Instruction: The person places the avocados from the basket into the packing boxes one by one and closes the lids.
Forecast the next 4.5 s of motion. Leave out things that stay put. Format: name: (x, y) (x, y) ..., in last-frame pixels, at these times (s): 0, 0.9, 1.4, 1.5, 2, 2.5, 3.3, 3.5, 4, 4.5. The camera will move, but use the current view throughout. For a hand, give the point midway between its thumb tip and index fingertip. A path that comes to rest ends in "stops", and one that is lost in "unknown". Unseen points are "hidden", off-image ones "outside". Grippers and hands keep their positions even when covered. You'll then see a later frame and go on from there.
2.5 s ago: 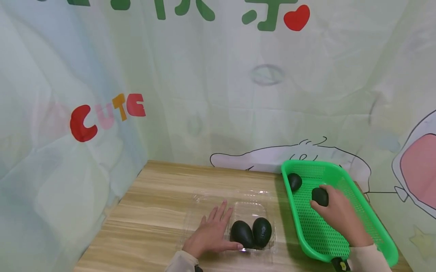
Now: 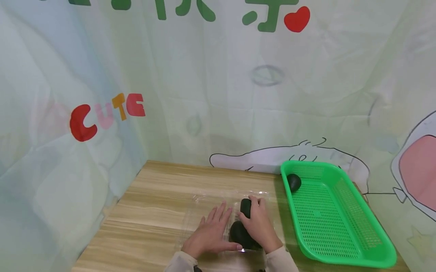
dark green avocado: (294, 182) (294, 182) (294, 182) (294, 182) (294, 182) (293, 181) (294, 183) (295, 184) (297, 186) (303, 185)
right hand: (236, 202) (238, 203) (264, 193) (271, 189) (291, 176) (285, 174) (284, 180) (283, 182) (284, 185) (290, 184)

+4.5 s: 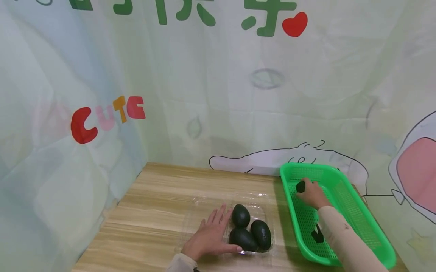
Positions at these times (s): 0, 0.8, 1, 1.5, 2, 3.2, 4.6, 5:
dark green avocado: (302, 187) (309, 190) (311, 195) (312, 208) (303, 221) (257, 223) (258, 209) (258, 209)
right hand: (290, 186) (294, 186) (296, 190) (296, 200) (284, 211) (248, 221) (245, 219) (245, 219)

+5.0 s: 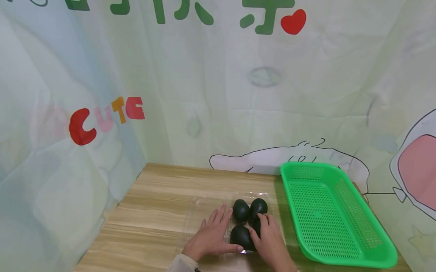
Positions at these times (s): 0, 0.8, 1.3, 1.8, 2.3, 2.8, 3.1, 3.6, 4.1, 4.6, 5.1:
clear plastic clamshell box: (232, 225) (232, 225) (232, 224) (231, 223) (231, 222) (234, 219) (245, 220) stops
right hand: (245, 219) (252, 197) (255, 190) (256, 194) (257, 193) (253, 193) (253, 188) (258, 183) (257, 196) (257, 197) (259, 221)

